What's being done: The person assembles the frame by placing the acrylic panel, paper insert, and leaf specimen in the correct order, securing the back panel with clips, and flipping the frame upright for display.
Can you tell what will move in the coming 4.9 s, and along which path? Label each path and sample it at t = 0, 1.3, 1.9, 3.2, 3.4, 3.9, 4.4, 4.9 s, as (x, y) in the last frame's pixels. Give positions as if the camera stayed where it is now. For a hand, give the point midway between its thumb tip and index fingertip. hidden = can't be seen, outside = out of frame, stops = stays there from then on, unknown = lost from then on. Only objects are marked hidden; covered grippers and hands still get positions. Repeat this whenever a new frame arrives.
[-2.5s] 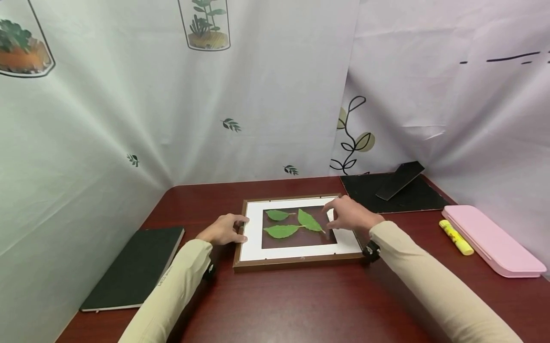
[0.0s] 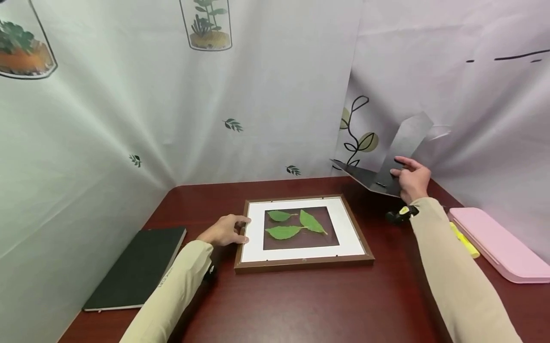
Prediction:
black frame back panel with stand: (380, 181) (307, 207) (303, 219) (302, 217) (302, 218) (301, 224) (299, 226) (299, 228)
left hand: (244, 234) (272, 211) (258, 221) (248, 219) (245, 229) (237, 229) (240, 236) (242, 238)
right hand: (393, 164) (307, 184) (326, 178) (336, 191) (338, 195) (336, 199) (328, 204) (326, 208)

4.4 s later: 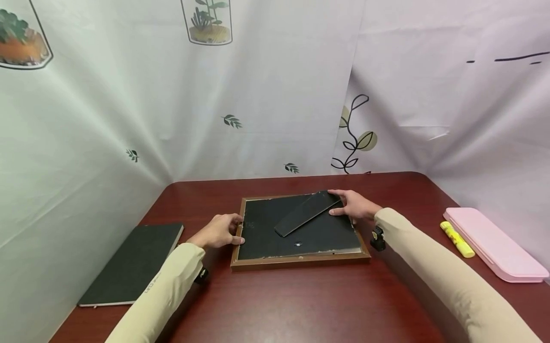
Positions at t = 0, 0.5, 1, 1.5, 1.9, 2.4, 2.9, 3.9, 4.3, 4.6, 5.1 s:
left hand: (238, 233) (240, 236) (240, 236) (240, 223) (238, 224) (238, 225) (239, 225) (239, 224) (245, 218) (241, 220) (235, 222)
right hand: (327, 202) (325, 207) (331, 212) stops

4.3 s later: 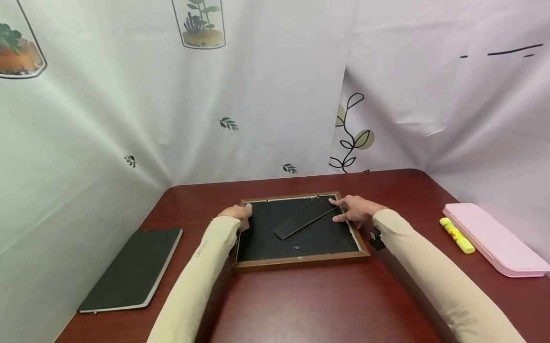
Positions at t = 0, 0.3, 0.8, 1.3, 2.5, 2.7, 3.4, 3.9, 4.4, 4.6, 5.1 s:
left hand: (243, 219) (239, 222) (234, 224) (234, 224) (237, 212) (236, 213) (234, 229) (238, 247) (250, 242) (251, 243) (255, 241)

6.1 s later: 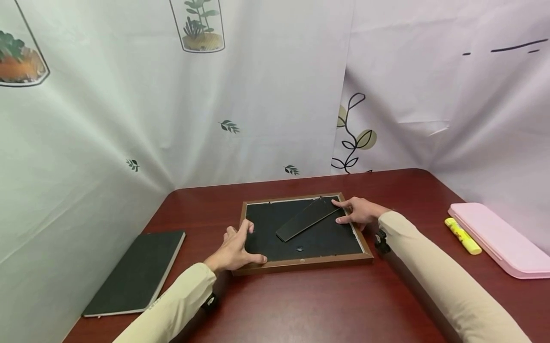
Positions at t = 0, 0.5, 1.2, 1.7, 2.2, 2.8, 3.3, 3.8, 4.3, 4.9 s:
left hand: (253, 252) (254, 250) (256, 255) (258, 270) (259, 274) (261, 266) (261, 262) (259, 262) (262, 256) (263, 254)

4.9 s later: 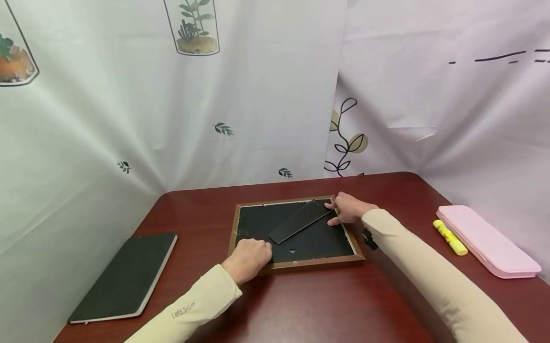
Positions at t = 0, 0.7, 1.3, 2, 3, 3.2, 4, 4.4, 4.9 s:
left hand: (257, 256) (229, 229) (234, 223) stops
right hand: (325, 216) (317, 234) (319, 236) (317, 239) (324, 243) stops

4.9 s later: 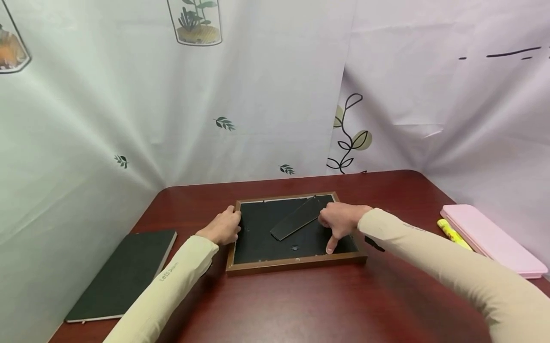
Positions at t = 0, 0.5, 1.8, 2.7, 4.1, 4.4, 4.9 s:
left hand: (234, 223) (235, 224) (235, 228) (233, 231) (240, 209) (250, 197) (255, 205)
right hand: (327, 244) (326, 244) (311, 204) stops

